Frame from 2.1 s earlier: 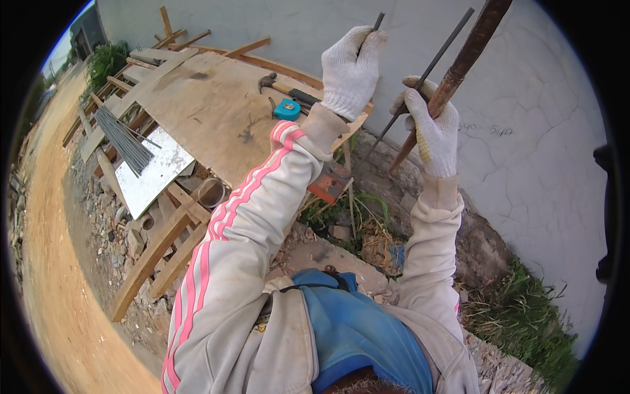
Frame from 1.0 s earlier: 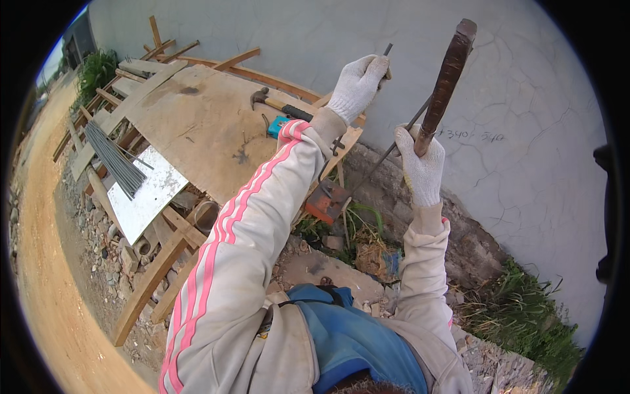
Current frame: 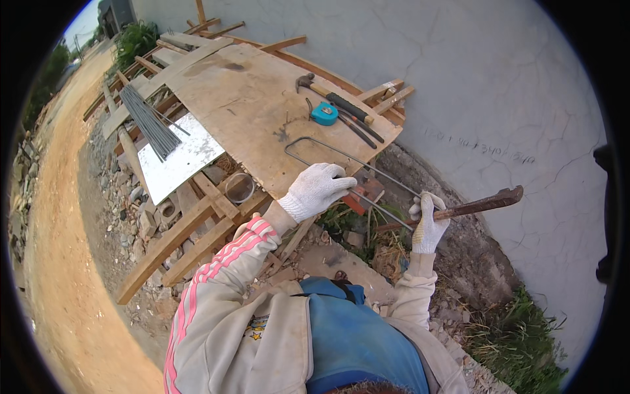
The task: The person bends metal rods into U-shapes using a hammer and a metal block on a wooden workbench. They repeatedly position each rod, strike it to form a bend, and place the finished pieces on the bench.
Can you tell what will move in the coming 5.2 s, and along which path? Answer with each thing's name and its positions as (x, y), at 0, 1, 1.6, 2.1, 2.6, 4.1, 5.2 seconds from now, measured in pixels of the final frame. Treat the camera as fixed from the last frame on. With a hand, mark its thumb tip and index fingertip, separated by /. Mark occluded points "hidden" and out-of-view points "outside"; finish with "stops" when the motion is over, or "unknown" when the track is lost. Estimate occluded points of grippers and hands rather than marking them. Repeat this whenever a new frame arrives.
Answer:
bent grey steel rod: (356, 161) (339, 168) (344, 168) (342, 176) (339, 173) (343, 172) (347, 160)
long rusty bending bar: (451, 212) (391, 250) (417, 249) (412, 233) (419, 213) (421, 212) (408, 255)
left hand: (345, 195)/(351, 183) (324, 152)/(301, 131) (326, 146)/(304, 122) (324, 148)/(299, 119) (325, 148)/(299, 119) (325, 146)/(303, 116) (334, 145)/(309, 117)
right hand: (425, 195)/(422, 193) (377, 247)/(375, 252) (414, 261)/(415, 255) (422, 243)/(421, 246) (423, 217)/(428, 218) (418, 217)/(430, 215) (404, 263)/(414, 267)

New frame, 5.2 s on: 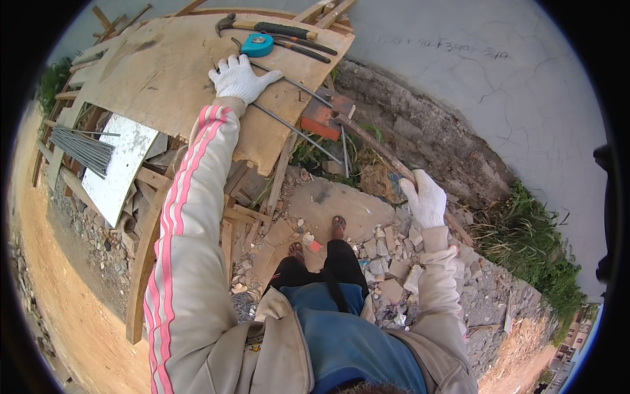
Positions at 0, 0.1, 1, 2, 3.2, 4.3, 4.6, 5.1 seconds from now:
long rusty bending bar: (404, 172) (392, 161) (388, 179) (399, 193) (401, 204) (367, 225) (368, 206) (380, 184)
right hand: (401, 182)/(413, 183) (410, 192)/(420, 193) (422, 225)/(431, 229) (423, 249)/(432, 258) (430, 288)/(434, 295) (375, 313)/(383, 326) (369, 270)/(383, 267) (362, 191)/(366, 199)

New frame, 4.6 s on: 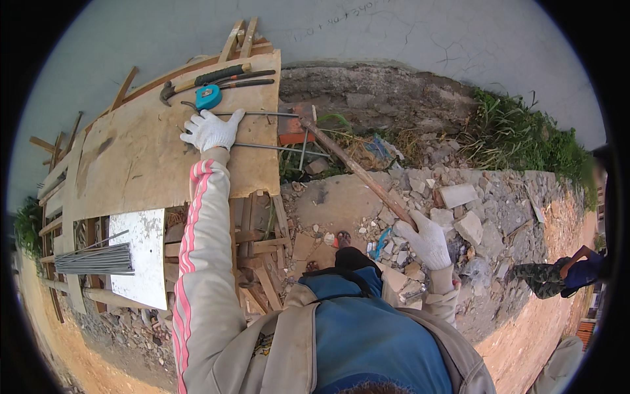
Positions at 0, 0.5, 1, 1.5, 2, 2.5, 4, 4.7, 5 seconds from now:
long rusty bending bar: (366, 177) (366, 155) (331, 139) (335, 129) (337, 146) (390, 159) (368, 164) (379, 189) (378, 191)
left hand: (240, 113)/(201, 114) (234, 117)/(210, 114) (242, 115)/(233, 113) (260, 118)/(257, 114) (258, 118)/(250, 106) (245, 117)/(242, 110) (220, 114)/(215, 112) stops
right hand: (395, 225)/(404, 218) (354, 168)/(361, 173) (317, 151)/(320, 157) (320, 145)/(322, 148) (321, 156)/(326, 161) (389, 168)/(389, 175) (366, 167)/(376, 175) (431, 256)/(432, 257) (429, 260)/(431, 258)

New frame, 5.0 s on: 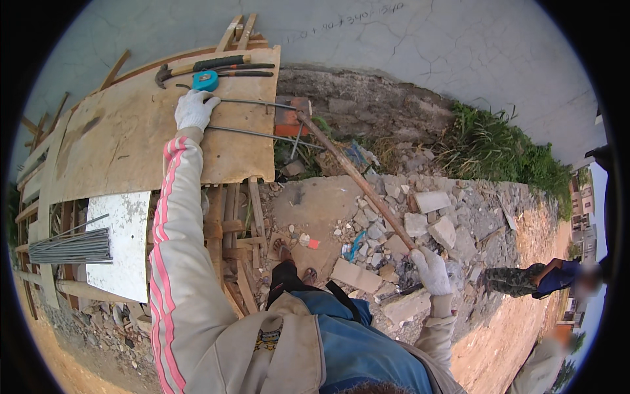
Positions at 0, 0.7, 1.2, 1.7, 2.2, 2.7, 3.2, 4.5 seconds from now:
bent grey steel rod: (246, 102) (244, 102) (243, 105) (243, 106) (252, 96) (260, 111) (272, 160) (268, 163)
long rusty bending bar: (364, 187) (351, 200) (356, 187) (330, 144) (343, 121) (358, 102) (328, 107) (324, 112)
left hand: (217, 99)/(210, 97) (214, 100)/(207, 98) (215, 103)/(209, 100) (216, 104)/(209, 101) (217, 107)/(212, 103) (225, 147)/(218, 146) (274, 200)/(268, 206) (262, 217)/(258, 218)
right hand: (414, 252)/(414, 252) (389, 275)/(394, 281) (351, 199)/(363, 197) (317, 149)/(319, 157) (328, 133)/(331, 138) (342, 99)/(342, 105) (314, 99)/(308, 97) (313, 121)/(319, 126)

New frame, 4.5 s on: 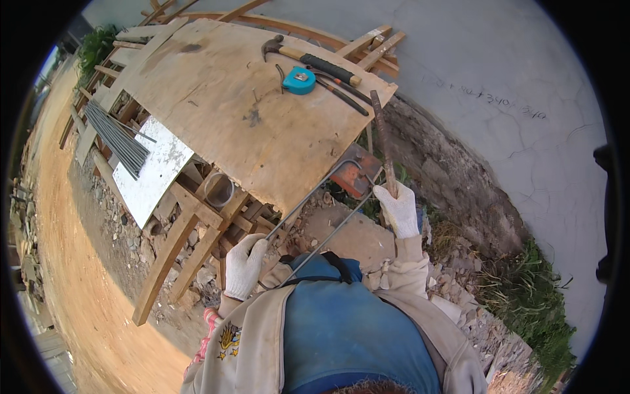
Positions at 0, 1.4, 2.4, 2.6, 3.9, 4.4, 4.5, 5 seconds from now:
bent grey steel rod: (305, 199) (307, 190) (327, 126) (322, 128) (325, 133) (323, 132) (325, 134) (321, 129)
long rusty bending bar: (392, 185) (396, 179) (391, 191) (374, 192) (395, 183) (388, 185) (386, 182) (381, 182)
left hand: (264, 242)/(263, 237) (252, 237)/(253, 225) (268, 132)/(271, 126) (261, 126)/(263, 120) (316, 177)/(323, 131) (341, 203)/(333, 150) (343, 203)/(336, 150) (349, 202)/(348, 150)
right hand: (375, 188)/(379, 195) (382, 184)/(382, 176) (376, 190)/(376, 192) (361, 189)/(362, 195) (380, 183)/(387, 192) (375, 180)/(386, 189) (374, 180)/(383, 188) (370, 181)/(380, 186)

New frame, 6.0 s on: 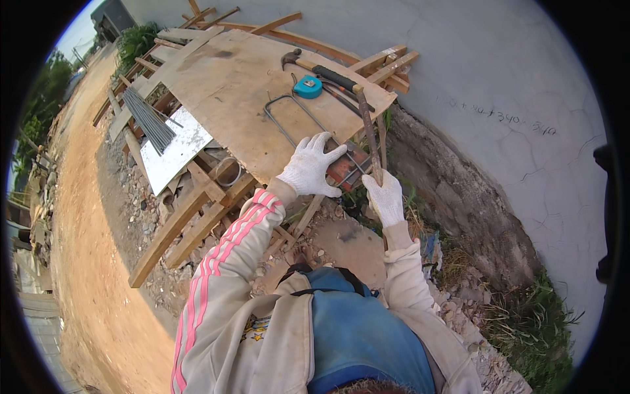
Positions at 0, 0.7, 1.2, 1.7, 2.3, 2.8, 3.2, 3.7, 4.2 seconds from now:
long rusty bending bar: (377, 172) (421, 208) (434, 192) (431, 179) (429, 190) (435, 213) (416, 249) (391, 267) (374, 272)
left hand: (337, 191)/(344, 147) (337, 191)/(345, 149) (336, 190)/(344, 149) (337, 191)/(345, 148) (336, 192)/(343, 149) (338, 191)/(346, 148) (344, 191)/(350, 146) (351, 190)/(356, 146) (351, 193)/(357, 147)
right hand: (365, 177)/(368, 182) (420, 215)/(429, 220) (424, 194)/(437, 195) (420, 185)/(435, 183) (416, 193)/(431, 192) (412, 208)/(432, 214) (395, 227)/(409, 245) (379, 233)/(393, 253) (368, 260)/(382, 258)

